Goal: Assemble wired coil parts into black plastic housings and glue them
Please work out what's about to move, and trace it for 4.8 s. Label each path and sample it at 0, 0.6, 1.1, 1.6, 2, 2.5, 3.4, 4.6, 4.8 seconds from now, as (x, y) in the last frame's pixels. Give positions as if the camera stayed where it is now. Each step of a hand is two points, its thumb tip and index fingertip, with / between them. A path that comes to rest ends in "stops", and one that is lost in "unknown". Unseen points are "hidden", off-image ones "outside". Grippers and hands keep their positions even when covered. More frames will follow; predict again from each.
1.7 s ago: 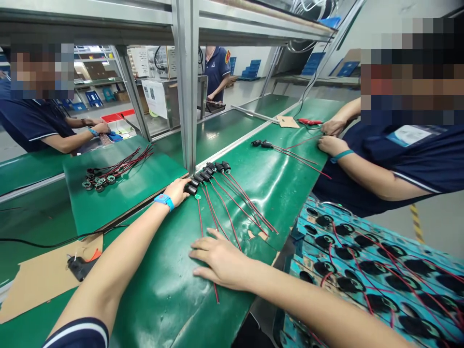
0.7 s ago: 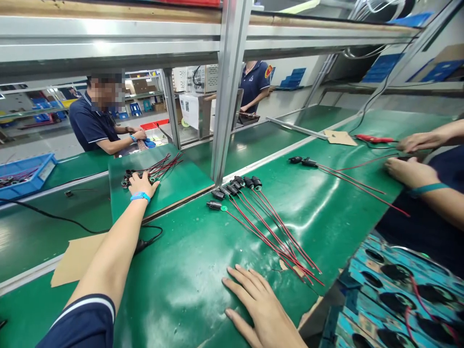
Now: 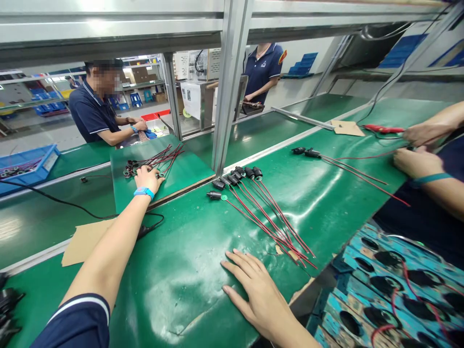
coil with green board and red wire: hidden hidden hidden (167, 247) (142, 302) (144, 293) (143, 298) (154, 267) (156, 266)
left hand: (164, 177)/(159, 174) (174, 184)/(164, 178) (170, 188)/(164, 177) (169, 250)/(167, 241) (150, 309)/(149, 295) (140, 310)/(148, 306) (9, 262)/(0, 261) (150, 306)/(144, 296) (154, 310)/(151, 303)
right hand: (228, 285)/(220, 264) (227, 284)/(220, 264) (226, 283)/(220, 263) (211, 282)/(202, 263) (150, 298)/(149, 297) (151, 299)/(145, 289) (148, 301)/(144, 295) (157, 274)/(154, 262) (160, 273)/(156, 261)

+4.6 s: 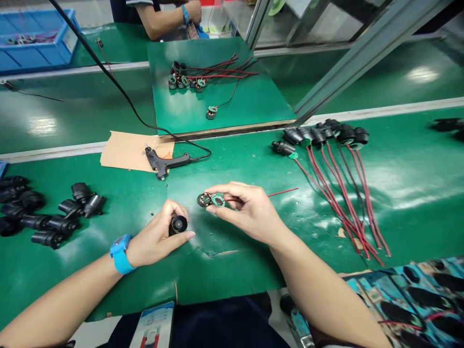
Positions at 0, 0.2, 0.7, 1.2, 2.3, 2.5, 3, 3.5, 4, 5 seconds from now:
coil with green board and red wire: (210, 200) (212, 201) (191, 225) (193, 221) (193, 225) (195, 227) (212, 202) (290, 158) stops
black plastic housing: (178, 224) (171, 228) (178, 228) (183, 222) (180, 228) (183, 230) (202, 207) (275, 161) stops
coil with green board and red wire: (212, 113) (212, 113) (212, 113) (212, 113) (212, 113) (212, 113) (212, 113) (211, 139) (210, 177) (181, 217)
left hand: (192, 231)/(186, 220) (194, 234)/(189, 227) (192, 238)/(188, 203) (191, 232)/(187, 205) (192, 234)/(189, 224) (193, 234)/(193, 224) (207, 215)/(213, 196) (245, 122)/(243, 94) (211, 184)/(215, 161) (175, 224)/(172, 210)
right hand: (208, 207)/(203, 194) (210, 207)/(205, 194) (191, 230)/(182, 216) (203, 221)/(217, 228) (192, 228)/(185, 210) (191, 232)/(185, 212) (230, 220)/(228, 199) (288, 185)/(286, 170) (219, 187)/(213, 166) (180, 223)/(176, 210)

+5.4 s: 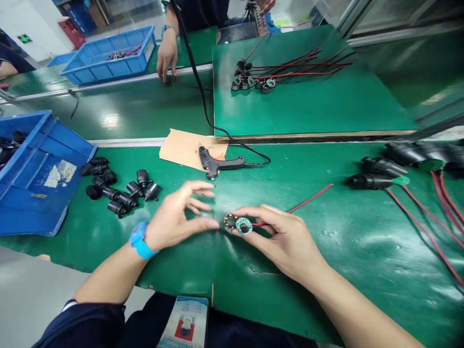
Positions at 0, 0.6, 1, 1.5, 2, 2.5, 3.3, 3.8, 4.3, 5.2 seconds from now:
coil with green board and red wire: (237, 224) (257, 208) (251, 213) (230, 224) (229, 224) (229, 224) (233, 236) (235, 232) (235, 234) (271, 201)
black plastic housing: (152, 191) (210, 208) (218, 219) (219, 222) (222, 224) (224, 225) (228, 236) (225, 232) (221, 233) (256, 204)
left hand: (215, 220)/(206, 189) (212, 218)/(215, 200) (227, 230)/(217, 216) (232, 234)/(224, 219) (233, 238)/(227, 219) (234, 239)/(227, 220) (238, 243)/(229, 226) (237, 242)/(236, 230) (234, 238)/(233, 228) (266, 209)/(275, 194)
right hand: (236, 226)/(230, 216) (250, 216)/(249, 200) (245, 218)/(244, 204) (229, 228)/(223, 215) (246, 219)/(246, 223) (243, 221)/(245, 226) (246, 237)/(233, 217) (233, 236)/(226, 210) (233, 235)/(226, 214) (349, 285)/(346, 276)

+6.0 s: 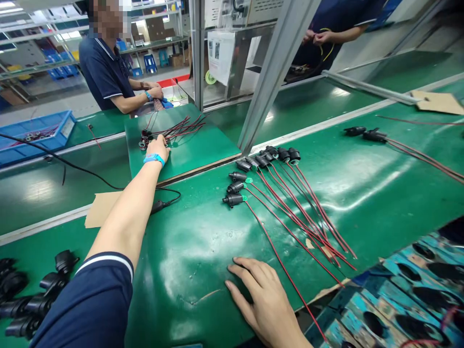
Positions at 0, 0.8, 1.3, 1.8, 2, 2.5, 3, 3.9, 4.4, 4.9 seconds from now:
coil with green board and red wire: hidden (131, 273) (141, 273) (147, 277) (148, 280) (146, 280) (152, 267) (162, 247) (149, 271) (144, 272)
black plastic housing: (53, 282) (53, 282) (53, 282) (53, 282) (53, 282) (53, 282) (83, 259) (144, 274) (139, 276) (140, 275)
left hand: (170, 149)/(167, 143) (137, 280)/(121, 262) (141, 290)/(130, 250) (140, 300)/(144, 289) (138, 298)/(147, 288) (133, 296)/(138, 284) (97, 255)/(92, 252) (158, 280)/(138, 251) stops
right hand: (234, 278)/(229, 270) (143, 267)/(132, 264) (139, 280)/(138, 265) (141, 292)/(147, 277) (139, 302)/(150, 285) (141, 294)/(145, 280) (145, 282)/(146, 267) (153, 260)/(156, 244) (147, 281)/(147, 264) (150, 269)/(147, 264)

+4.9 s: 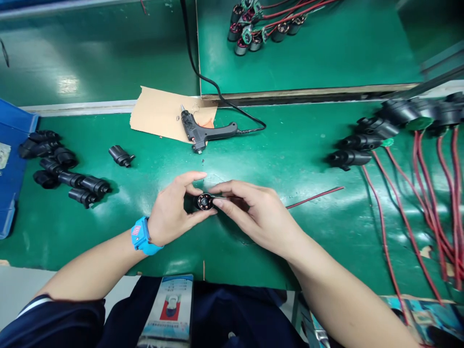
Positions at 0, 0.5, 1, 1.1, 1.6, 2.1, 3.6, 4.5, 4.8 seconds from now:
coil with green board and red wire: (207, 201) (213, 207) (216, 201) (220, 200) (261, 196) hidden (420, 125) (447, 130) (420, 130)
black plastic housing: (202, 202) (201, 208) (204, 204) (207, 202) (251, 192) hidden (400, 108) (412, 116) (433, 114)
left hand: (218, 211)/(205, 177) (216, 211)/(208, 200) (219, 208)/(211, 194) (221, 210)/(214, 192) (264, 199)/(266, 194) (349, 167)/(352, 170) (416, 122)/(420, 82) (446, 128)/outside outside
right hand: (218, 201)/(211, 194) (214, 211)/(206, 189) (214, 207)/(216, 183) (223, 208)/(226, 185) (284, 222)/(276, 202) (384, 244)/(410, 227) outside outside outside

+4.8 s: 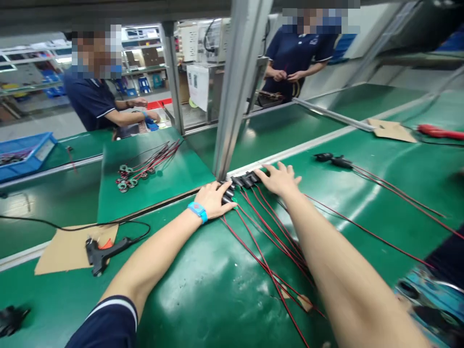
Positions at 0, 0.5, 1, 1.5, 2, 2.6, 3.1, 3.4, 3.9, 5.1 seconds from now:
coil with green board and red wire: (225, 210) (212, 214) stops
black plastic housing: (226, 200) (203, 210) stops
coil with green board and red wire: hidden (124, 182) (108, 308) (111, 327) (117, 320) (120, 322) (129, 300) (115, 326) (113, 338) (117, 343)
black plastic housing: (10, 320) (10, 320) (10, 320) (10, 320) (10, 320) (10, 320) (80, 339) (106, 343) (104, 343) (109, 347)
left hand: (238, 205)/(231, 181) (125, 191)/(121, 184) (114, 312)/(114, 299) (113, 338)/(108, 326) (111, 331)/(108, 329) (13, 302)/(2, 300) outside/(93, 321) outside/(107, 336) outside/(115, 329) outside/(121, 330)
right hand: (255, 168)/(262, 166) (212, 207)/(213, 190) (126, 316)/(114, 291) (119, 320)/(111, 319) (120, 330)/(115, 318) (118, 334)/(117, 318) (127, 313)/(127, 293) (113, 340)/(111, 318) outside/(114, 329) (113, 347)/(111, 325)

